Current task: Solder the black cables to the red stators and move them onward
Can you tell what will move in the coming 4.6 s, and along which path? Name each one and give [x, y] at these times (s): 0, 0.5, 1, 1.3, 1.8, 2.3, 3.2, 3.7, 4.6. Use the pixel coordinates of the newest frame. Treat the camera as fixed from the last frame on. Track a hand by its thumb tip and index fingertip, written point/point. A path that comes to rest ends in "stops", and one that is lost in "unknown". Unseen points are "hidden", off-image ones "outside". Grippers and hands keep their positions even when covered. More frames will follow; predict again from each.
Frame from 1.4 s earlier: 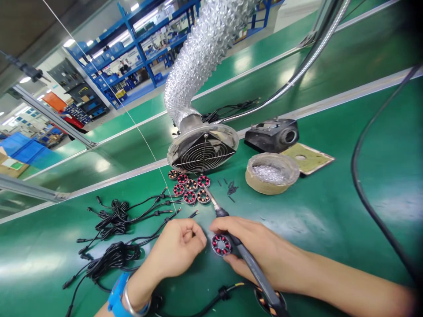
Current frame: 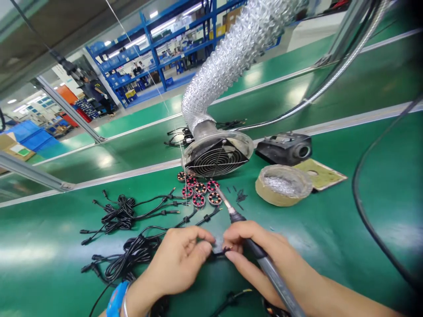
soldering iron: [260, 255] [264, 252] [257, 252] [265, 247] [261, 248] [269, 246] [308, 241] [303, 251] [257, 252]
red stator: [229, 249] [233, 246] [231, 242] [230, 240] [230, 242] [234, 239] [234, 239] [234, 239] [230, 242]
bundled black cable: [135, 253] [134, 255] [136, 251] [136, 249] [137, 248] [140, 248] [146, 242] stops
left hand: [213, 246]/[215, 247] [219, 237]/[213, 255] [215, 228]/[212, 242] [216, 234]/[214, 246] [219, 241]/[217, 251] [216, 231]/[212, 239] [217, 229]/[215, 237] [218, 230]/[216, 238] [222, 230]/[218, 242]
right hand: [233, 247]/[226, 242] [231, 249]/[228, 235] [229, 240]/[226, 230] [233, 236]/[228, 225] [233, 231]/[225, 225] [238, 226]/[226, 216] [265, 231]/[256, 231] [263, 240]/[253, 239] [232, 231]/[218, 229]

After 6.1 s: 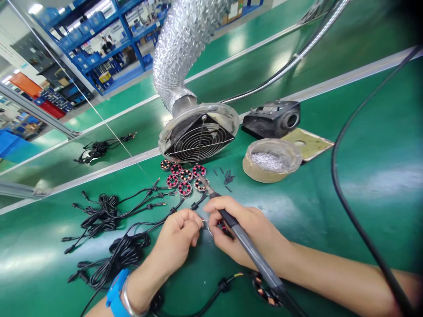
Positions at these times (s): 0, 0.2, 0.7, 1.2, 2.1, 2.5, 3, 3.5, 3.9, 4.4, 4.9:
soldering iron: [241, 234] [238, 233] [261, 239] [304, 252] [310, 267] [306, 255] [251, 253] [251, 254] [246, 242] [264, 243] [306, 254]
left hand: [201, 221]/[199, 229] [201, 220]/[198, 228] [200, 222]/[200, 230] [202, 223]/[201, 236] [202, 226]/[202, 238] [203, 225]/[202, 237] [206, 229]/[205, 243] [212, 229]/[205, 246] [206, 230]/[202, 239] [205, 226]/[205, 234] [207, 223]/[206, 235]
right hand: [217, 225]/[206, 214] [216, 224]/[204, 213] [229, 219]/[214, 210] [261, 242]/[246, 242] [261, 248]/[243, 245] [254, 236]/[236, 221] [223, 230]/[208, 236] [222, 233]/[207, 237] [220, 227]/[205, 223] [230, 224]/[210, 216] [263, 243]/[248, 246]

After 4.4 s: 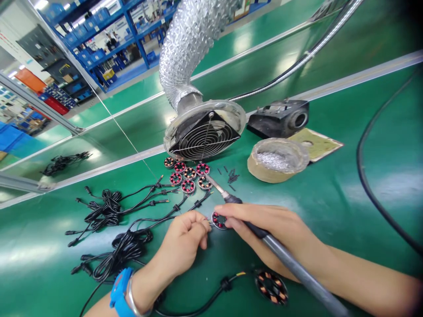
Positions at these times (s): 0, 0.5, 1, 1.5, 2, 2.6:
soldering iron: [270, 240] [314, 252] [310, 254] [326, 255] [362, 212] [240, 234]
right hand: [235, 221]/[215, 212] [269, 240]/[254, 242] [263, 242]/[248, 244] [279, 238]/[262, 242] [305, 186]/[295, 167] [223, 222]/[211, 223]

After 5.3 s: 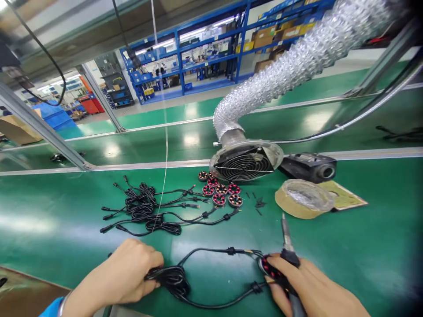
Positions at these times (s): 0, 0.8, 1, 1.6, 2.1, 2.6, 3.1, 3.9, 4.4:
soldering iron: hidden [177, 132] [175, 126] [262, 209] [298, 216] [303, 228] [287, 243] [281, 254] [282, 250]
red stator: hidden [172, 144] [168, 137] [172, 132] stops
bundled black cable: [169, 277] [141, 138] [143, 131] stops
stator with copper coils: hidden [170, 151] [165, 143] [172, 135] stops
bundled black cable: [177, 286] [141, 140] [143, 133] stops
red stator: hidden hidden [225, 193] [201, 175] [200, 169] [244, 229] [259, 236] [257, 247] [260, 244]
red stator: hidden hidden hidden hidden [198, 170] [240, 238] [238, 231] [236, 222] [236, 222]
left hand: [153, 281]/[151, 279] [114, 150]/[118, 151] [105, 152]/[114, 161] [193, 185]/[199, 171] [204, 170]/[205, 166] [251, 240]/[244, 226] [240, 241]/[232, 243] [245, 238]/[237, 244] [253, 244]/[239, 249]

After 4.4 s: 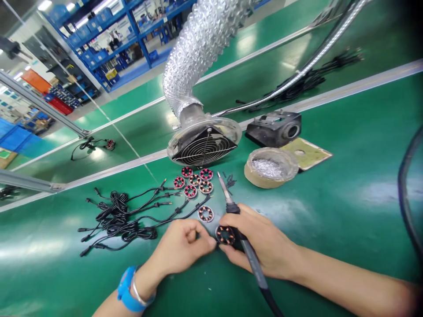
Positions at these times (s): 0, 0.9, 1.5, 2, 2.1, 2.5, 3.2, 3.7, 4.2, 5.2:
soldering iron: [243, 240] [252, 231] [255, 246] [249, 244] [251, 241] [251, 240] [238, 260] [251, 245] [250, 248] [303, 237]
red stator: [225, 235] [228, 229] hidden hidden hidden hidden hidden [221, 242] [221, 237] [227, 226]
bundled black cable: [140, 232] [134, 240] [144, 242] [143, 243] [143, 244] [143, 244] [142, 243] [145, 247] stops
left hand: [217, 239]/[207, 246] [188, 226]/[185, 230] [211, 234]/[215, 247] [213, 228]/[215, 241] [213, 231]/[215, 238] [209, 227]/[209, 238] [218, 237]/[223, 247] [222, 233]/[218, 244] [220, 230]/[216, 240] [209, 223]/[213, 231]
right hand: [229, 238]/[222, 228] [233, 232]/[223, 215] [224, 238]/[220, 228] [221, 237]/[218, 229] [220, 233]/[218, 224] [223, 234]/[220, 221] [224, 241]/[209, 245] [226, 232]/[217, 232] [229, 233]/[212, 229] [258, 227]/[249, 230]

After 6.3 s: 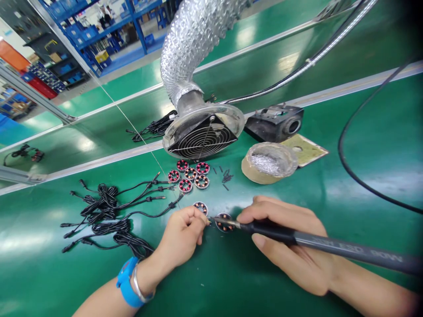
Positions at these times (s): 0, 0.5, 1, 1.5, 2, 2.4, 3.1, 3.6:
soldering iron: [301, 239] [304, 250] [276, 243] [250, 246] [244, 240] [247, 232] [305, 252] [301, 260]
left hand: [203, 218]/[207, 226] [204, 218]/[205, 227] [207, 218]/[206, 229] [211, 219]/[207, 235] [208, 219]/[205, 234] [206, 215]/[206, 225] [204, 218]/[206, 231] [205, 218]/[207, 233]
right hand: [255, 227]/[244, 229] [258, 237]/[243, 233] [238, 219]/[224, 215] [222, 224]/[209, 223] [222, 227]/[209, 219] [223, 218]/[210, 207] [259, 240]/[242, 238] [260, 247]/[240, 241]

